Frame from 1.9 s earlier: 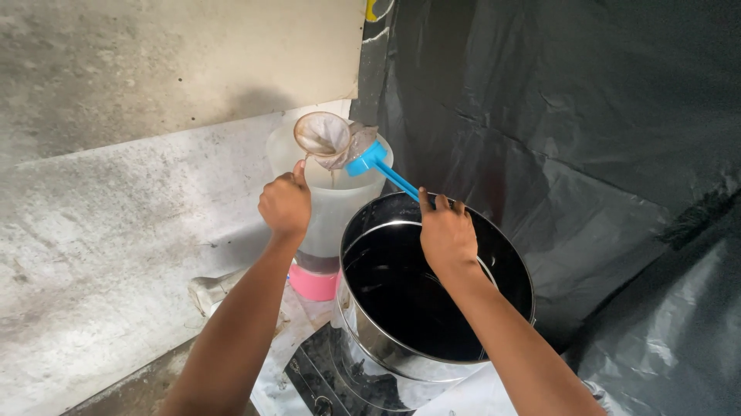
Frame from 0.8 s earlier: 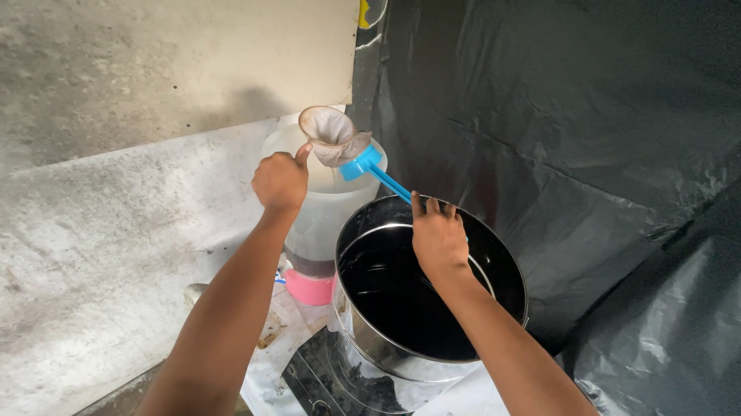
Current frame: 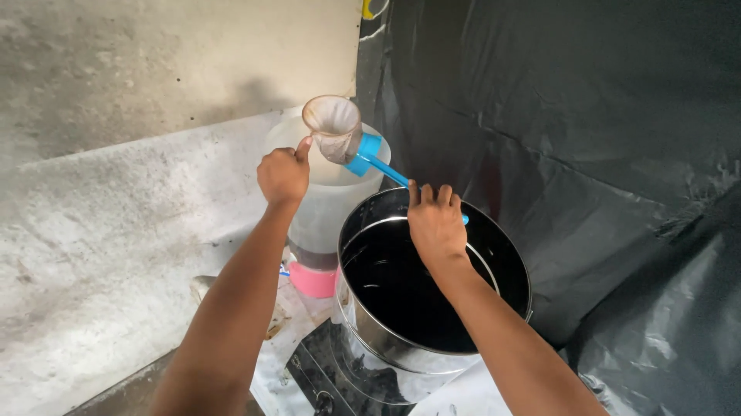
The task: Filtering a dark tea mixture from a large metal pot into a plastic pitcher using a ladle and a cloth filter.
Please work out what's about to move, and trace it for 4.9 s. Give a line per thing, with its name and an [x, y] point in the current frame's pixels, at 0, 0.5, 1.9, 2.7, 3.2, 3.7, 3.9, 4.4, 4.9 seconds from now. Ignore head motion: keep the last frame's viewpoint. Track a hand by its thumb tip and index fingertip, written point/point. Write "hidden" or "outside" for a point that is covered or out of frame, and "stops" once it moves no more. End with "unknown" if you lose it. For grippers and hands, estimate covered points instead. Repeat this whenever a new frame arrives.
cloth filter with wire handle: [332, 125] [334, 130] [335, 138] [322, 108] [329, 69] [307, 70] [311, 72] [299, 90] [304, 83]
blue plastic ladle: [380, 165] [378, 164] [375, 165] [379, 166] [357, 176] [377, 179] [381, 177] [378, 153] [343, 177]
left hand: [307, 139]/[299, 169] [309, 144]/[300, 171] [314, 151]/[301, 173] [290, 127]/[291, 153] [291, 74]/[291, 111] [274, 83]/[276, 117] [277, 86]/[278, 121] [267, 107]/[271, 138] [277, 99]/[276, 128]
right hand: [431, 205]/[413, 185] [428, 203]/[410, 185] [425, 204]/[407, 188] [437, 216]/[413, 195] [441, 214]/[408, 192] [438, 214]/[426, 203] [434, 212]/[428, 204] [428, 201]/[422, 190] [400, 193]/[395, 196]

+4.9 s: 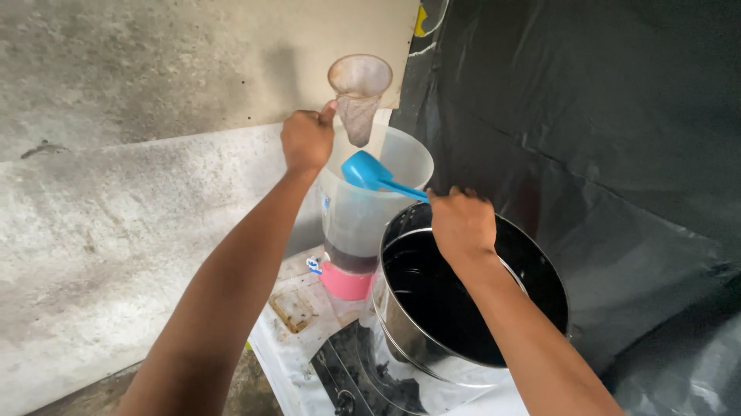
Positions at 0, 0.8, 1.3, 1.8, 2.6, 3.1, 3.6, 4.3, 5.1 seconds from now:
cloth filter with wire handle: [359, 91] [365, 119] [372, 134] [373, 140] [374, 133] [370, 103] [377, 82] [362, 129] [356, 138]
blue plastic ladle: [388, 183] [413, 159] [407, 152] [410, 154] [412, 152] [403, 178] [390, 159] [424, 142] [400, 150]
left hand: [333, 105]/[328, 132] [336, 129]/[329, 154] [345, 149]/[338, 173] [347, 154]/[340, 178] [347, 148]/[342, 177] [343, 121]/[342, 152] [347, 91]/[351, 124] [329, 152]/[329, 175] [333, 162]/[338, 190]
right hand: [442, 203]/[437, 206] [458, 192]/[448, 176] [454, 181]/[439, 167] [464, 183]/[451, 167] [464, 180]/[454, 167] [461, 192]/[455, 191] [449, 194]/[438, 185] [481, 172]/[468, 160] [453, 160]/[441, 156]

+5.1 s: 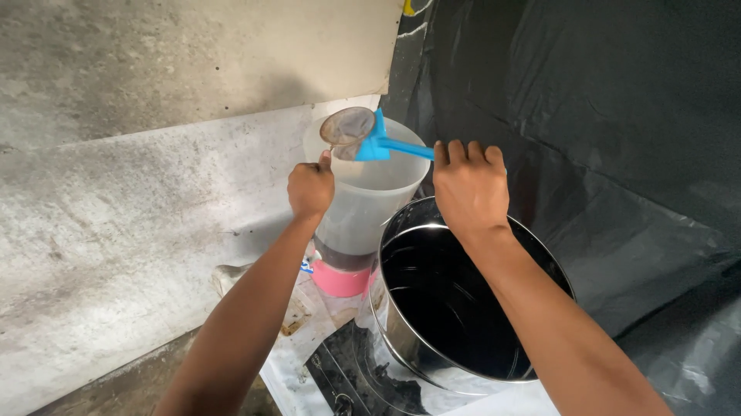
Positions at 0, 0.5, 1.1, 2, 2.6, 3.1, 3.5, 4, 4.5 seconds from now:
cloth filter with wire handle: [347, 131] [351, 137] [351, 137] [350, 121] [325, 92] [326, 88] [319, 90] [298, 93] [237, 142]
blue plastic ladle: [398, 146] [404, 148] [406, 147] [411, 163] [421, 155] [394, 178] [370, 185] [378, 188] [385, 190]
left hand: [323, 156]/[330, 186] [326, 160]/[329, 189] [327, 161]/[329, 187] [321, 146]/[324, 173] [296, 119]/[303, 152] [292, 116]/[297, 156] [281, 116]/[283, 158] [252, 128]/[248, 180] [198, 191]/[199, 248]
right hand: [455, 155]/[442, 151] [447, 152]/[443, 155] [445, 151]/[442, 151] [467, 176]/[465, 180] [472, 186]/[479, 200] [445, 191]/[445, 199] [418, 176]/[415, 179] [376, 156]/[396, 155] [250, 243]/[258, 231]

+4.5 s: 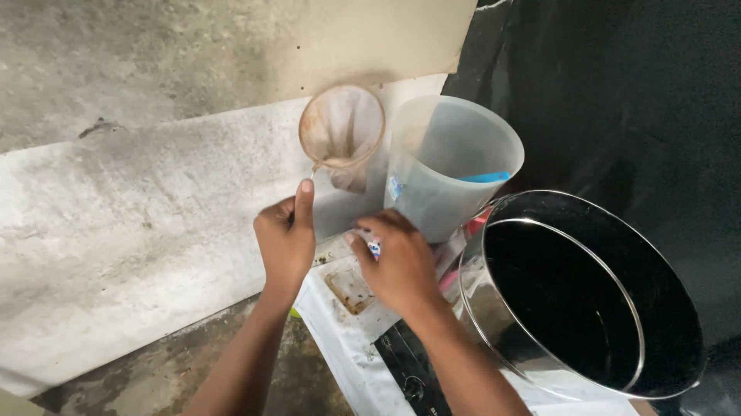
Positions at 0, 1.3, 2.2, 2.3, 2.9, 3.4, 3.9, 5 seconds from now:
cloth filter with wire handle: [342, 134] [345, 276] [342, 279] [344, 281] [354, 293] [348, 285] [343, 288] [341, 285]
left hand: [302, 183]/[303, 240] [333, 314]/[334, 322] [332, 355]/[337, 351] [327, 345]/[334, 344] [347, 319]/[343, 307] [330, 274]/[329, 271] [337, 298]/[353, 296] [308, 320]/[323, 309]
right hand: [350, 237]/[355, 224] [331, 317]/[325, 309] [346, 321]/[340, 319] [346, 322]/[342, 320] [364, 330]/[361, 322] [352, 326]/[350, 335] [352, 324]/[340, 331] [356, 318]/[350, 323]

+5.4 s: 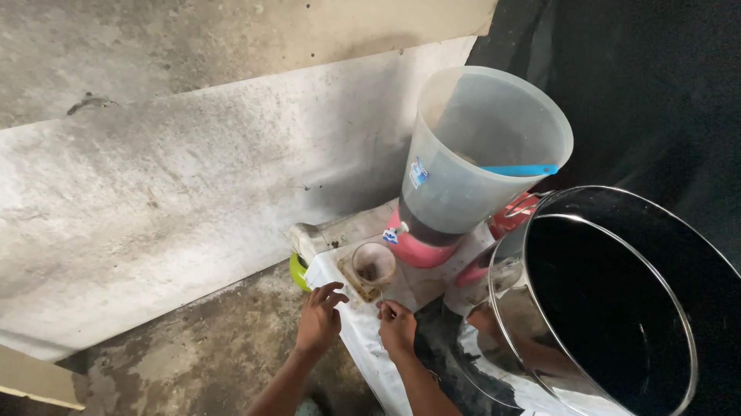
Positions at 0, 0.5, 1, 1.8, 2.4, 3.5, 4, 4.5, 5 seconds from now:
left hand: [328, 312]/[346, 300] [330, 310]/[345, 304] [332, 312]/[345, 307] [332, 321]/[347, 319] [329, 323]/[344, 321] [343, 275]/[345, 270] [363, 274]/[367, 274] [354, 272]/[351, 271] [353, 264]/[355, 258]

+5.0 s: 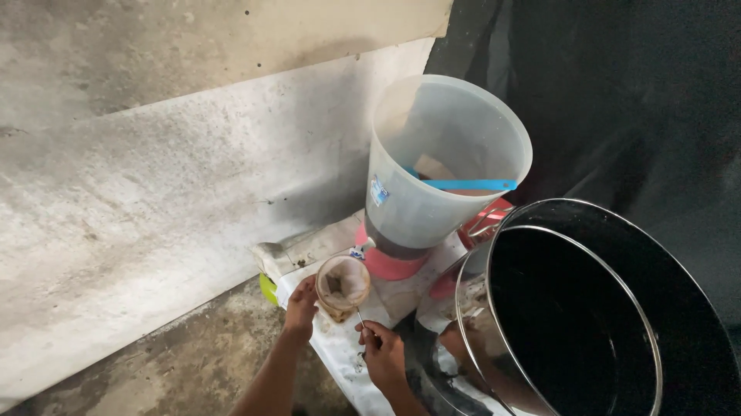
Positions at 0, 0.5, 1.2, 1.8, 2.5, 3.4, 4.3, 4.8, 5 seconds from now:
cloth filter with wire handle: [342, 284] [340, 284] [343, 278] [350, 272] [358, 269] [352, 289] [340, 281] [346, 305] [344, 301]
left hand: [320, 284]/[323, 277] [316, 290]/[323, 281] [337, 306]/[338, 291] [334, 298]/[330, 278] [337, 301]/[340, 293] [331, 290]/[323, 279] [333, 291]/[335, 294] [334, 293]/[333, 287] [345, 291]/[338, 291]
right hand: [366, 328]/[356, 331] [365, 325]/[356, 328] [364, 323]/[353, 324] [369, 317]/[357, 318] [376, 309]/[366, 309] [371, 330]/[369, 325] [358, 302]/[355, 304] [348, 297]/[346, 292] [349, 296]/[346, 300]

